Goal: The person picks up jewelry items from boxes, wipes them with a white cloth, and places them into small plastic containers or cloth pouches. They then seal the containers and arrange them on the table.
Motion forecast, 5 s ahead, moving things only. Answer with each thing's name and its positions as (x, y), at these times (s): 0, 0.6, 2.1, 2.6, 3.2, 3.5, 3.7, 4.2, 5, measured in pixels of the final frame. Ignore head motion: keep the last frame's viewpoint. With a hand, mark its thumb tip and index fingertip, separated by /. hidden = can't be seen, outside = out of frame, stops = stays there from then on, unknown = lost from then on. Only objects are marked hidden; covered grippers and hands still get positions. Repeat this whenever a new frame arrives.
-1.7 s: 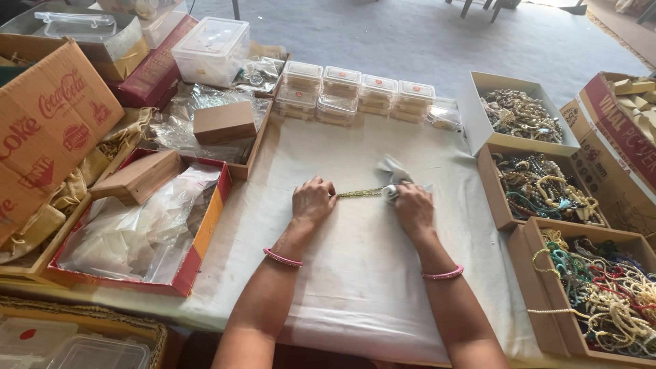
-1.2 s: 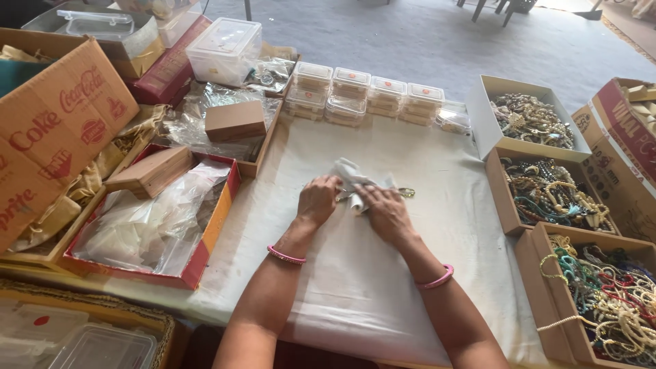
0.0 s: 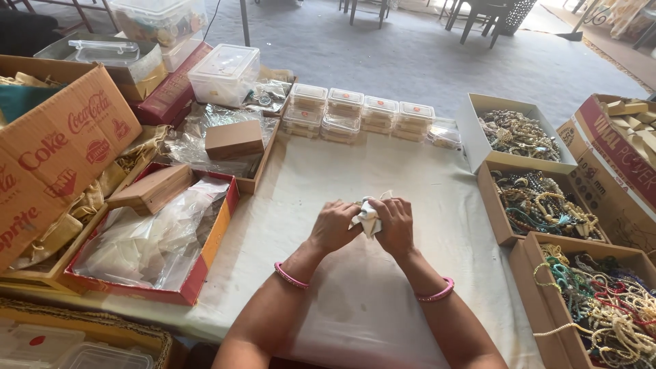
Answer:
green-gold beaded necklace: hidden (364, 218) (370, 238) (363, 233) (353, 227) (353, 220) (349, 214) (343, 200) (355, 211)
white wiping cloth: (369, 215) (394, 195) (379, 204) (439, 189) (443, 202) stops
left hand: (363, 225)/(361, 209) (333, 191)/(333, 184) (370, 219)/(366, 217) (338, 188)/(347, 198) (363, 205)/(361, 217) (350, 193)/(361, 205) (347, 210)/(348, 196) (341, 207)/(348, 187) (351, 219)/(354, 208)
right hand: (367, 216)/(371, 199) (392, 200)/(400, 187) (372, 207)/(378, 197) (400, 203)/(430, 178) (362, 212)/(363, 211) (358, 215)/(357, 211) (353, 221)/(355, 215) (353, 221)/(353, 216) (359, 223)/(359, 216)

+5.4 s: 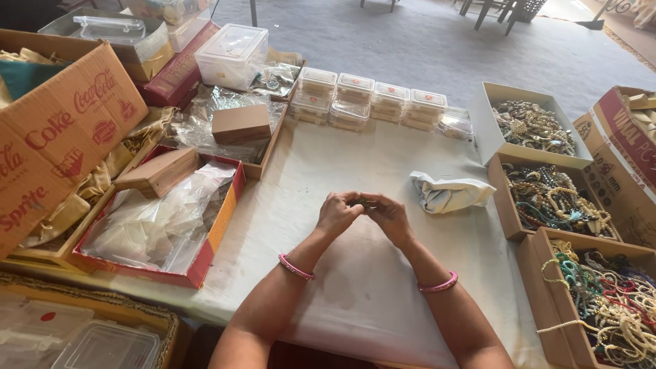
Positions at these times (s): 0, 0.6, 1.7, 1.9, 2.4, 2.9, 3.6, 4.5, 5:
green-gold beaded necklace: (360, 203) (375, 215) (364, 214) (371, 214) (380, 217) (370, 216) (375, 214) (365, 219) (355, 219)
small clear plastic bag: hidden hidden (364, 197) (364, 195) (370, 212) (366, 219) (369, 218) (363, 218) (354, 208)
left hand: (359, 207)/(364, 205) (370, 219)/(367, 211) (361, 197)/(361, 188) (362, 202)/(363, 185) (382, 235)/(385, 191) (377, 232)/(368, 211) (374, 231)/(368, 211) (371, 228)/(366, 213) (351, 207)/(360, 180)
right hand: (367, 210)/(362, 194) (383, 198)/(365, 199) (365, 200)/(359, 200) (372, 199)/(367, 201) (377, 202)/(373, 203) (367, 221)/(370, 218) (370, 225)/(370, 206) (366, 212)/(365, 205) (369, 186)/(369, 176)

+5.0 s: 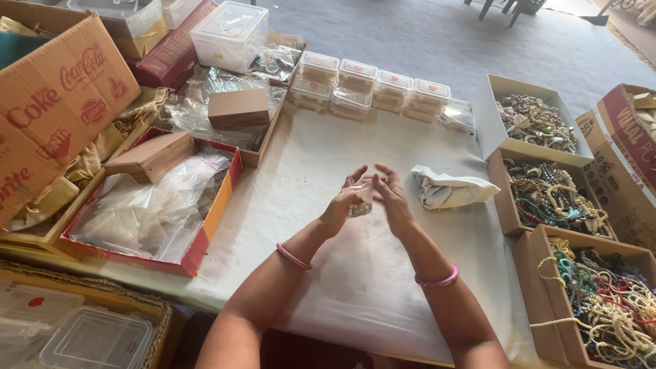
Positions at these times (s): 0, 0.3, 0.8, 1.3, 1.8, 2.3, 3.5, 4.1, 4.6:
green-gold beaded necklace: (360, 209) (363, 208) (359, 207) (362, 195) (373, 197) (371, 198) (373, 199) (377, 198) hidden
small clear plastic bag: (360, 198) (361, 199) (363, 201) (361, 191) (373, 194) (373, 195) (374, 196) (377, 194) (353, 197)
beige cloth pouch: hidden hidden hidden hidden hidden hidden (282, 127) (319, 163) (337, 182)
left hand: (357, 197)/(367, 170) (359, 197)/(358, 186) (357, 200)/(359, 185) (335, 196)/(332, 182) outside outside (256, 98)/(276, 96) (336, 187)/(333, 182) (346, 186)/(345, 176)
right hand: (377, 177)/(376, 166) (372, 190)/(369, 185) (367, 205)/(364, 187) (366, 187)/(368, 183) (379, 187)/(383, 178) (380, 190)/(379, 184) (383, 189)/(384, 180) (370, 200)/(380, 183) (358, 207)/(355, 200)

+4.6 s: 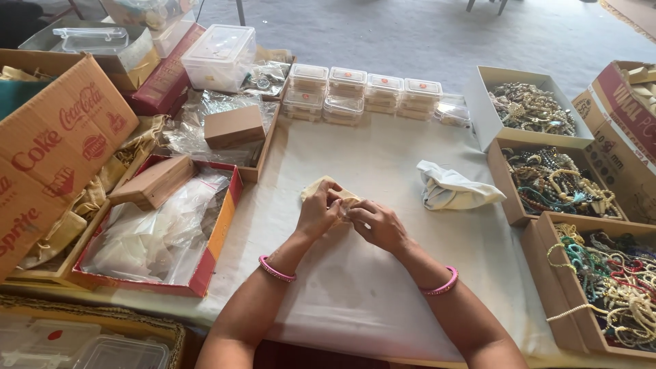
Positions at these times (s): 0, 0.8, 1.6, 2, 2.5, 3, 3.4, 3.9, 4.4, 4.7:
beige cloth pouch: (330, 197) (340, 184) (343, 187) (342, 189) (344, 196) (345, 195) (335, 206) stops
left hand: (339, 199)/(338, 189) (359, 214)/(360, 209) (342, 213)/(346, 198) (345, 214)/(343, 200) (333, 187)/(329, 178) (345, 205)/(337, 197) (312, 222)/(316, 214) (327, 209)/(330, 208) (328, 217)/(329, 214) (330, 239)/(331, 221)
right hand: (352, 219)/(348, 213) (357, 216)/(361, 186) (353, 210)/(354, 196) (343, 206)/(351, 188) (355, 195)/(354, 191) (345, 212)/(360, 180) (358, 232)/(356, 220) (356, 216)/(352, 215) (348, 222)/(346, 216) (347, 242)/(343, 227)

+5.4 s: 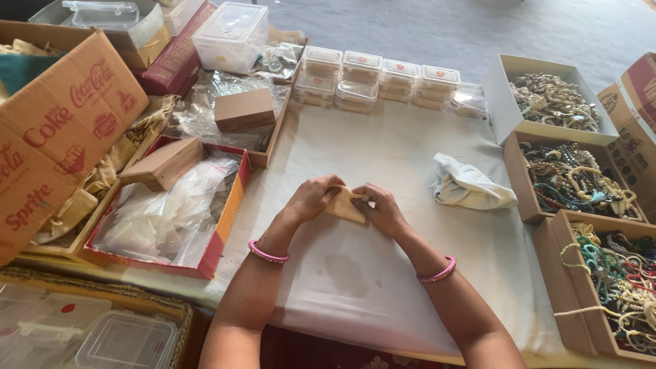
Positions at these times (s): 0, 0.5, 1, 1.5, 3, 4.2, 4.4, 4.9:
beige cloth pouch: (345, 205) (348, 210) (355, 207) (355, 191) (380, 163) (380, 173) (360, 196) (363, 201)
small clear hinged container with red sticker: hidden hidden hidden hidden (329, 182) (366, 192) stops
left hand: (339, 189)/(342, 184) (341, 199)/(339, 191) (354, 195)/(350, 189) (298, 196)/(303, 180) (329, 203)/(328, 181) (357, 217)/(355, 156) (358, 223)/(358, 158) (357, 191)/(351, 189)
right hand: (354, 204)/(352, 196) (356, 208)/(361, 201) (356, 203)/(352, 197) (363, 185)/(358, 182) (388, 174)/(382, 166) (397, 179)/(396, 172) (374, 197)/(363, 183) (374, 188)/(377, 179)

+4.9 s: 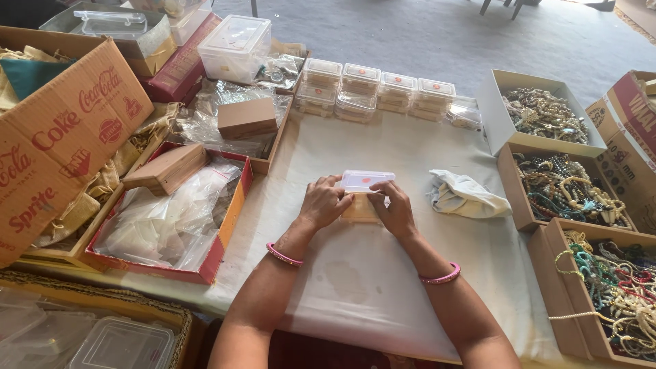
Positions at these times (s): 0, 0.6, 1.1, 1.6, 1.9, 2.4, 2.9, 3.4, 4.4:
small clear hinged container with red sticker: (362, 202) (359, 205) (364, 203) (362, 203) (362, 205) (358, 202) (359, 196) (404, 127) (442, 79)
left hand: (353, 198)/(347, 196) (350, 203)/(345, 198) (348, 202)/(347, 198) (364, 217)/(349, 184) (359, 234)/(351, 207) (358, 242)/(355, 175) (361, 222)/(350, 168) (401, 220)/(387, 216) (403, 215)/(391, 210)
right hand: (371, 195)/(373, 186) (368, 206)/(368, 207) (386, 198)/(380, 202) (373, 201)/(392, 171) (372, 199)/(369, 204) (359, 213)/(358, 181) (361, 218)/(353, 199) (410, 134)/(410, 129) (448, 87)/(442, 77)

